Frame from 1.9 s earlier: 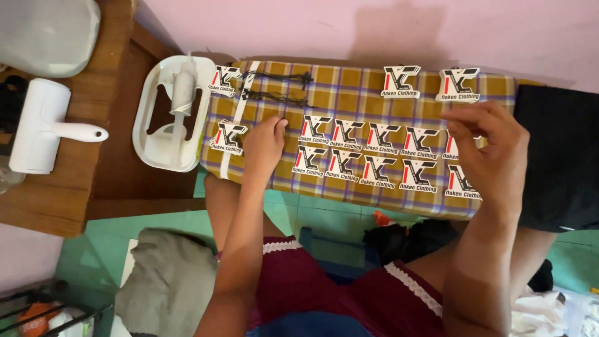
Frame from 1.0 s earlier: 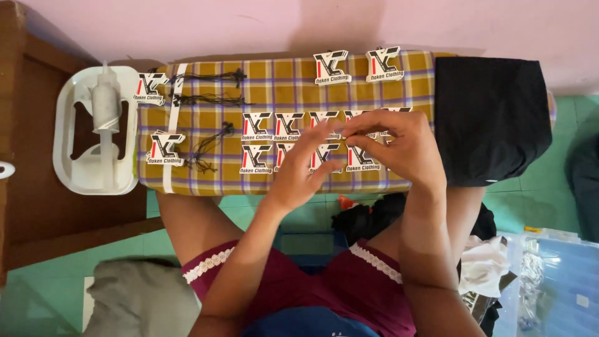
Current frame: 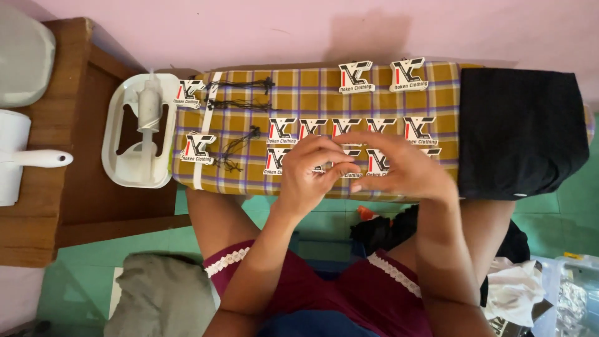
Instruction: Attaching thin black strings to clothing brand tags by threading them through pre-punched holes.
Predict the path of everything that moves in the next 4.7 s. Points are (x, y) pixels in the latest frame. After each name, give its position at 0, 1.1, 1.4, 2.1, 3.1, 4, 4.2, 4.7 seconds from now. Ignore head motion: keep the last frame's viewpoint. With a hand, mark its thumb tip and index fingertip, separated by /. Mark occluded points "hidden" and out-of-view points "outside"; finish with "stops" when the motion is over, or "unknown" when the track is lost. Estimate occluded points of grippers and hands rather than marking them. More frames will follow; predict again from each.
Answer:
bundle of black strings: (238, 147) (238, 147) (238, 147) (238, 147) (247, 137) (210, 142) (208, 142) (228, 146)
thin black string: (344, 161) (342, 139) (345, 135) (345, 136) (298, 120) (276, 122) (278, 136) (276, 138)
left hand: (360, 164)/(355, 161) (288, 136)/(278, 122) (292, 139)/(274, 118) (293, 139)/(270, 119) (254, 145)/(250, 142) (239, 134)/(239, 133) (235, 134)/(236, 133) (251, 143)/(250, 142)
right hand: (349, 187)/(336, 141) (345, 147)/(340, 142) (350, 144)/(345, 138) (349, 144)/(344, 141) (289, 122)/(283, 115) (268, 117)/(261, 110) (267, 126)/(259, 120) (253, 154)/(251, 145)

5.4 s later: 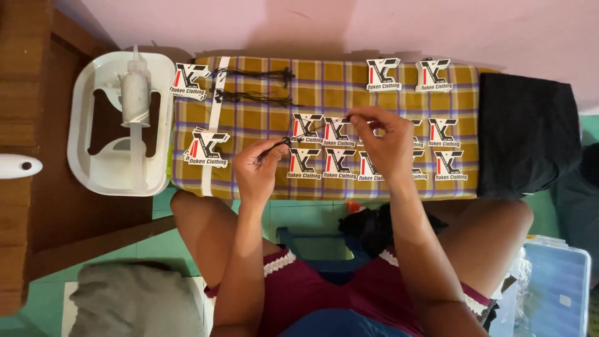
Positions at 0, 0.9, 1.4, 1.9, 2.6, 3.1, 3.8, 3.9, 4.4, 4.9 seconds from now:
bundle of black strings: (271, 149) (259, 157) (265, 201) (273, 180) (273, 168) (270, 161) (265, 159) (265, 158) (254, 154) (258, 199)
thin black string: (323, 127) (358, 97) (352, 107) (357, 100) (339, 124) stops
thin black string: hidden hidden hidden hidden hidden hidden (290, 187) (292, 186) (287, 172) (301, 172)
left hand: (285, 143)/(286, 142) (271, 155)/(269, 153) (275, 204)/(272, 198) (280, 183)/(279, 179) (282, 168)/(284, 166) (284, 158)/(282, 155) (266, 149)/(267, 145) (262, 148)/(264, 144) (249, 151)/(250, 146) (257, 206)/(256, 197)
right hand: (352, 118)/(346, 111) (372, 94)/(369, 90) (361, 100)/(354, 97) (370, 90)/(362, 88) (342, 122)/(336, 118) (286, 171)/(284, 153) (298, 192)/(303, 170) (298, 193)/(302, 179) (308, 184)/(305, 173) (308, 177)/(302, 172)

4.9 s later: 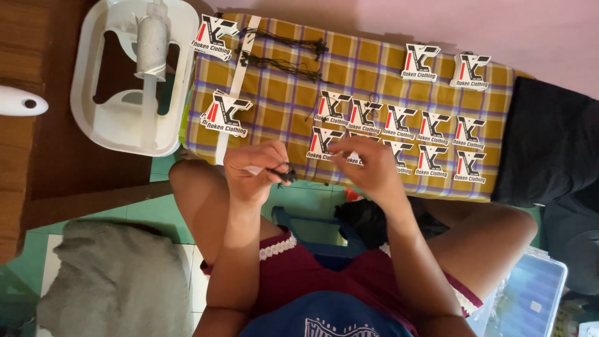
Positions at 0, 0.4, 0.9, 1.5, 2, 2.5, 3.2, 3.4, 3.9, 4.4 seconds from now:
bundle of black strings: (282, 174) (280, 157) (281, 147) (279, 144) (281, 143) (297, 145) (302, 146) (297, 143) stops
thin black string: (327, 153) (315, 168) hidden hidden hidden hidden hidden hidden hidden hidden
thin black string: hidden hidden hidden hidden hidden hidden hidden (327, 146) (405, 147) (403, 149)
left hand: (281, 182)/(278, 173) (279, 160)/(279, 154) (281, 148)/(281, 144) (280, 148)/(278, 143) (282, 146)/(280, 142) (305, 144)/(303, 141) (312, 146)/(310, 145) (308, 145)/(306, 142) (299, 137)/(298, 136) (302, 139)/(300, 136)
right hand: (333, 159)/(327, 153) (316, 168)/(320, 169) (331, 156)/(332, 156) (345, 135)/(346, 135) (322, 145)/(316, 137) (355, 161)/(361, 148) (318, 156)/(317, 147) (341, 149)/(342, 144) (410, 142)/(417, 142) (405, 145)/(418, 142)

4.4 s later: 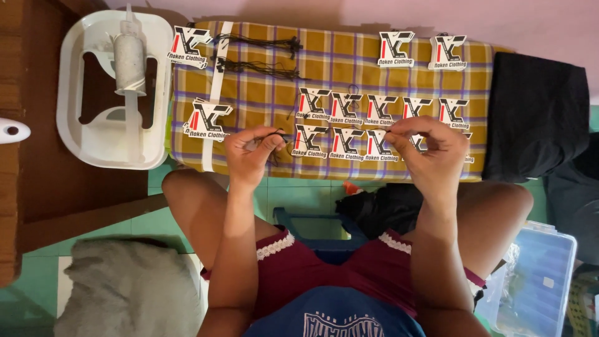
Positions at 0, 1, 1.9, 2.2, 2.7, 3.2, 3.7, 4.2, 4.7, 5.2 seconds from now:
bundle of black strings: (277, 140) (279, 140) (279, 140) (276, 138) (278, 138) (292, 164) (358, 157) (372, 134) (339, 163) (338, 157)
thin black string: (380, 137) (377, 132) (381, 133) (380, 131) (345, 151) (353, 151) hidden hidden hidden hidden
thin black string: hidden hidden hidden hidden hidden hidden hidden (429, 120) (444, 96) (400, 94)
left hand: (282, 137)/(281, 134) (282, 136)/(281, 135) (280, 136)/(279, 134) (279, 136)/(280, 133) (281, 138)/(279, 136) (309, 166)/(306, 167) (371, 159)/(369, 157) (388, 139)/(384, 137) (346, 167)/(343, 161) (342, 158)/(340, 154)
right hand: (382, 132)/(393, 128) (384, 130)/(380, 129) (392, 130)/(386, 130) (390, 128)/(384, 128) (353, 150)/(350, 146) (351, 157)/(353, 146) (390, 166)/(387, 157) (460, 108)/(457, 111) (452, 97)/(455, 94) (407, 97)/(404, 89)

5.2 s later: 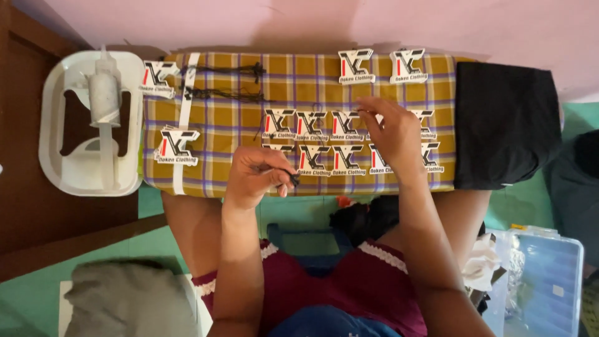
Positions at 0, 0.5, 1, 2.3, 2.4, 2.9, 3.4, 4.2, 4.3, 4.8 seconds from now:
bundle of black strings: (288, 176) (296, 159) (308, 157) (298, 150) (296, 150) (301, 156) (279, 162) (271, 161) stops
thin black string: hidden hidden hidden (317, 151) (323, 149) (390, 113) (387, 130) (385, 151) (384, 150) (384, 145)
left hand: (290, 177)/(292, 173) (302, 162)/(302, 158) (316, 159)/(315, 152) (303, 153)/(302, 148) (302, 153)/(300, 149) (306, 157)/(307, 159) (282, 165)/(278, 158) (269, 162)/(266, 157) stops
right hand: (361, 112)/(356, 105) (347, 107)/(342, 109) (321, 164)/(312, 141) (325, 165)/(317, 149) (339, 155)/(339, 144) (410, 99)/(417, 101) (396, 129)/(394, 126) (389, 147)/(392, 146) (389, 147)/(391, 146) (389, 141)/(392, 141)

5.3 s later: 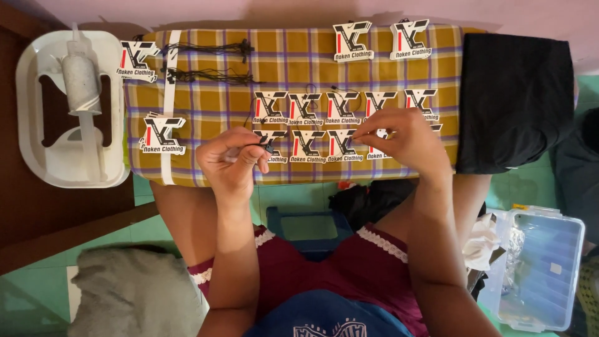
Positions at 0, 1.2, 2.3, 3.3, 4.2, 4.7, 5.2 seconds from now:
bundle of black strings: (262, 147) (303, 143) (323, 159) (346, 138) (335, 150) (331, 145) (329, 144)
thin black string: hidden (325, 142) (405, 66) (376, 91) stops
thin black string: hidden hidden hidden hidden (438, 130) (426, 133) (424, 137)
left hand: (262, 148)/(260, 143) (306, 146)/(306, 143) (329, 166)/(328, 163) (353, 142)/(353, 138) (341, 155)/(342, 153) (334, 149)/(335, 149) (334, 149)/(334, 147)
right hand: (360, 138)/(353, 138) (333, 145)/(327, 142) (409, 71)/(419, 68) (362, 150)/(350, 128) (453, 128)/(454, 121) (436, 130)/(435, 122) (429, 135)/(433, 129)

